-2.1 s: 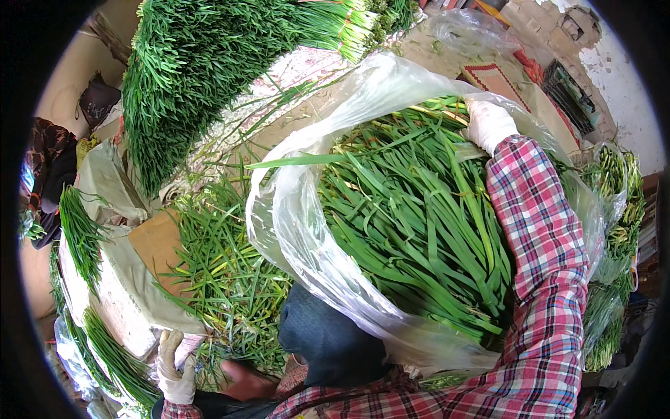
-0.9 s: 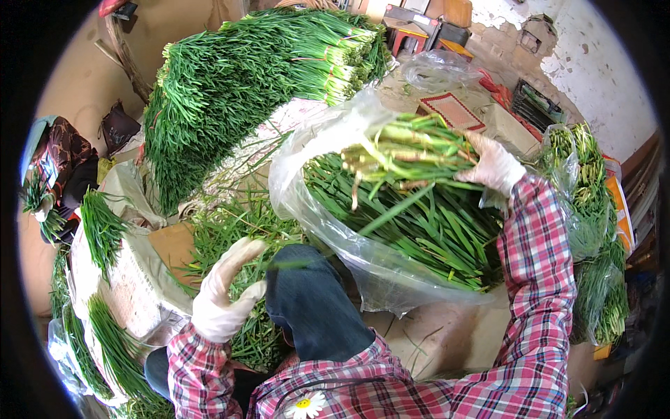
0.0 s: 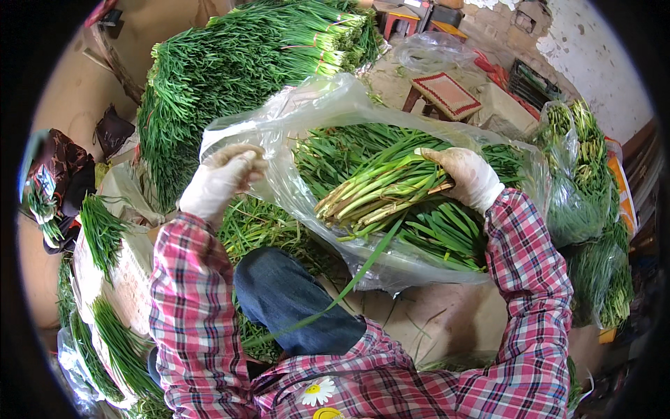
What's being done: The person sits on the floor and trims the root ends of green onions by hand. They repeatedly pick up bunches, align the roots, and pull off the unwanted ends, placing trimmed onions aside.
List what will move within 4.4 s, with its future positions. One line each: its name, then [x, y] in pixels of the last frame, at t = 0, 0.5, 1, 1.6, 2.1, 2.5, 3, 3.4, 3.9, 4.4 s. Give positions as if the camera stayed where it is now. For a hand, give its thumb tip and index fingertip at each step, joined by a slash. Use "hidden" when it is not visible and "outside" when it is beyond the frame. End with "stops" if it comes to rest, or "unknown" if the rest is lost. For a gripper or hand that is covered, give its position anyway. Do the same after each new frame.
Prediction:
bunch of green onions: [387, 186] [384, 159] [386, 164] [361, 178] [430, 123] [492, 119] [424, 207] [399, 184] [407, 191] [402, 192]
left hand: [254, 154]/[259, 153] [310, 127]/[350, 142] [315, 149]/[361, 145] [328, 159]/[359, 152] [246, 94]/[297, 90] [357, 167]/[389, 178] [388, 208]/[429, 216] [358, 166]/[402, 177] [387, 203]/[393, 176] [394, 229]/[393, 182]
right hand: [438, 190]/[425, 152] [442, 169]/[438, 119] [442, 180]/[431, 122] [374, 207]/[343, 137] [411, 140]/[404, 90] [484, 128]/[478, 114] [480, 249]/[485, 189] [395, 217]/[366, 203] [431, 210]/[421, 173] [422, 205]/[417, 181]

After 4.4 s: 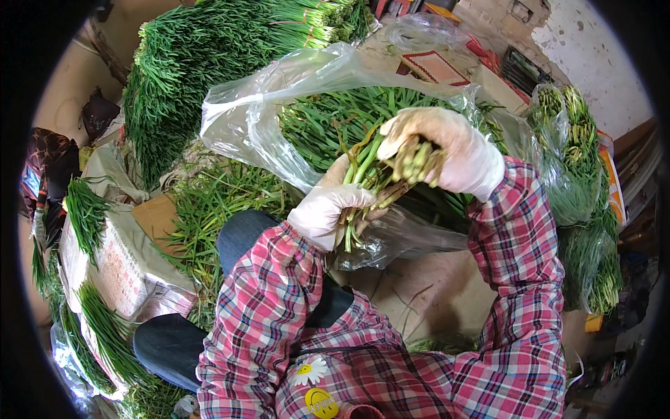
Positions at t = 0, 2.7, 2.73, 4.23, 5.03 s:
bunch of green onions: [382, 159] [52, 263] [55, 291] [56, 267] [50, 247]
left hand: [374, 196]/[375, 151] [72, 332]/[93, 248] [78, 338]/[89, 260] [81, 275]/[73, 264] [64, 270]/[34, 238]

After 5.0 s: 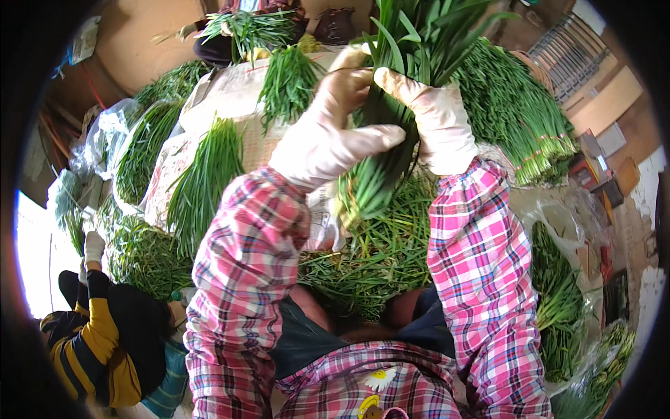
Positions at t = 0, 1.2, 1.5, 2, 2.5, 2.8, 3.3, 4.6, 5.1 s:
bunch of green onions: [398, 105] [280, 199] [271, 200] [270, 202] [246, 191] [269, 190] [260, 188] [258, 192] [261, 207]
left hand: [391, 141]/[355, 55] [232, 156]/[241, 145] [225, 157]/[233, 147] [196, 163]/[208, 158] [155, 179]/[162, 174] [183, 165]/[194, 165] [190, 161]/[201, 165] [150, 185]/[156, 180] [159, 187]/[161, 173]
right hand: [380, 79]/[372, 73] [369, 255]/[360, 218] [366, 217]/[363, 208] [419, 211]/[416, 206] [402, 262]/[402, 249] [350, 229]/[341, 210] [337, 317]/[335, 315] [396, 257]/[394, 243] [359, 233]/[362, 206]

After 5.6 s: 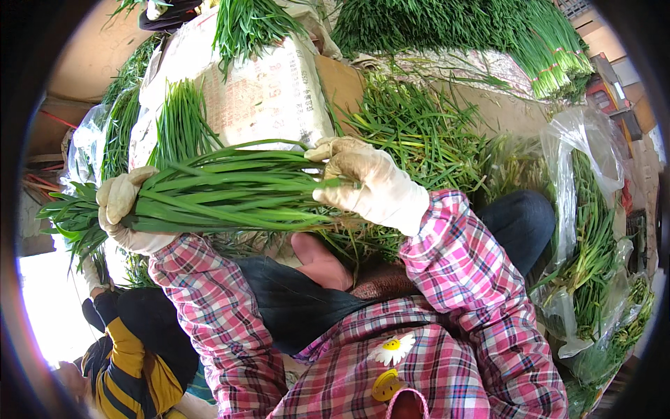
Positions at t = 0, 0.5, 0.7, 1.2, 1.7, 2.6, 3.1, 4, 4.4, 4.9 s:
bunch of green onions: [215, 191] [218, 190] [215, 195] [207, 196] [203, 208] [174, 202] [217, 189] [181, 190] [214, 172] [232, 173]
left hand: [103, 212]/[105, 213] [99, 230]/[100, 227] [101, 246]/[96, 226] [103, 216]/[106, 224] [100, 248]/[102, 254] [120, 195]/[134, 199] [109, 214]/[114, 204] [109, 195]/[115, 194] [178, 144]/[192, 136] [153, 149]/[165, 138]
right hand: [323, 196]/[322, 172] [407, 139]/[387, 147] [433, 149]/[423, 154] [324, 182]/[325, 173] [423, 179]/[420, 160] [389, 165]/[372, 157] [440, 129]/[436, 127] [496, 81]/[483, 72] [390, 101]/[364, 113] [360, 172]/[363, 162]

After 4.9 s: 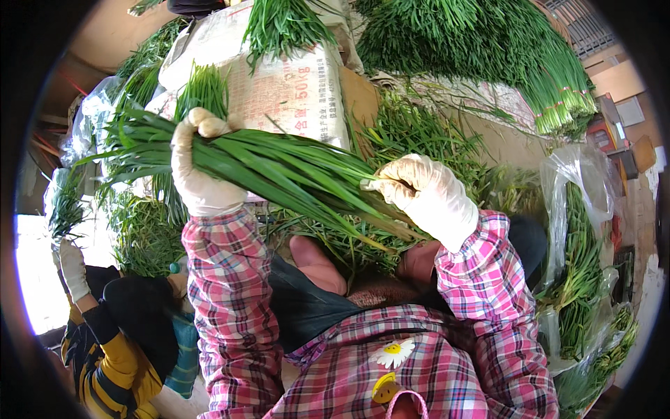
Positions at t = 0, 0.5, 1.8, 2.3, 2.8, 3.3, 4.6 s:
left hand: [179, 126]/[194, 118] [140, 154]/[143, 163] [125, 172]/[129, 180] [144, 157]/[153, 159] [143, 156]/[155, 154] [153, 147]/[163, 149] [159, 142]/[170, 142]
right hand: [380, 188]/[384, 179] [421, 189]/[422, 186] [397, 197]/[396, 194] [368, 193]/[367, 174] [456, 170]/[446, 164] [368, 183]/[367, 169] [343, 221]/[324, 222]

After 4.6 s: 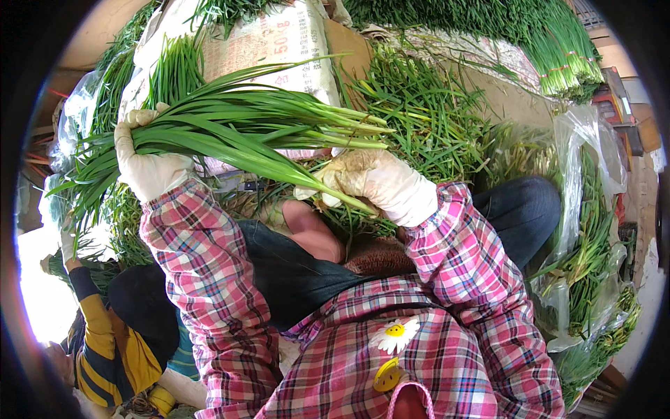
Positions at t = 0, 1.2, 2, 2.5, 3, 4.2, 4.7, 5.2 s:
bunch of green onions: [225, 128] [237, 112] [250, 96] [249, 99] [243, 104] [254, 123] [264, 146] [266, 135]
left hand: [125, 123]/[135, 121] [117, 149]/[125, 136] [139, 128]/[144, 125] [132, 116]/[137, 109] [122, 101]/[130, 95] [129, 127]/[135, 120] [130, 127]/[140, 116] [131, 133]/[135, 123]
right hand: [330, 183]/[310, 185] [400, 181]/[373, 178] [380, 210]/[364, 203] [354, 133]/[347, 123] [348, 124]/[339, 132] [371, 140]/[344, 134] [378, 188]/[349, 169] [421, 174]/[370, 155]

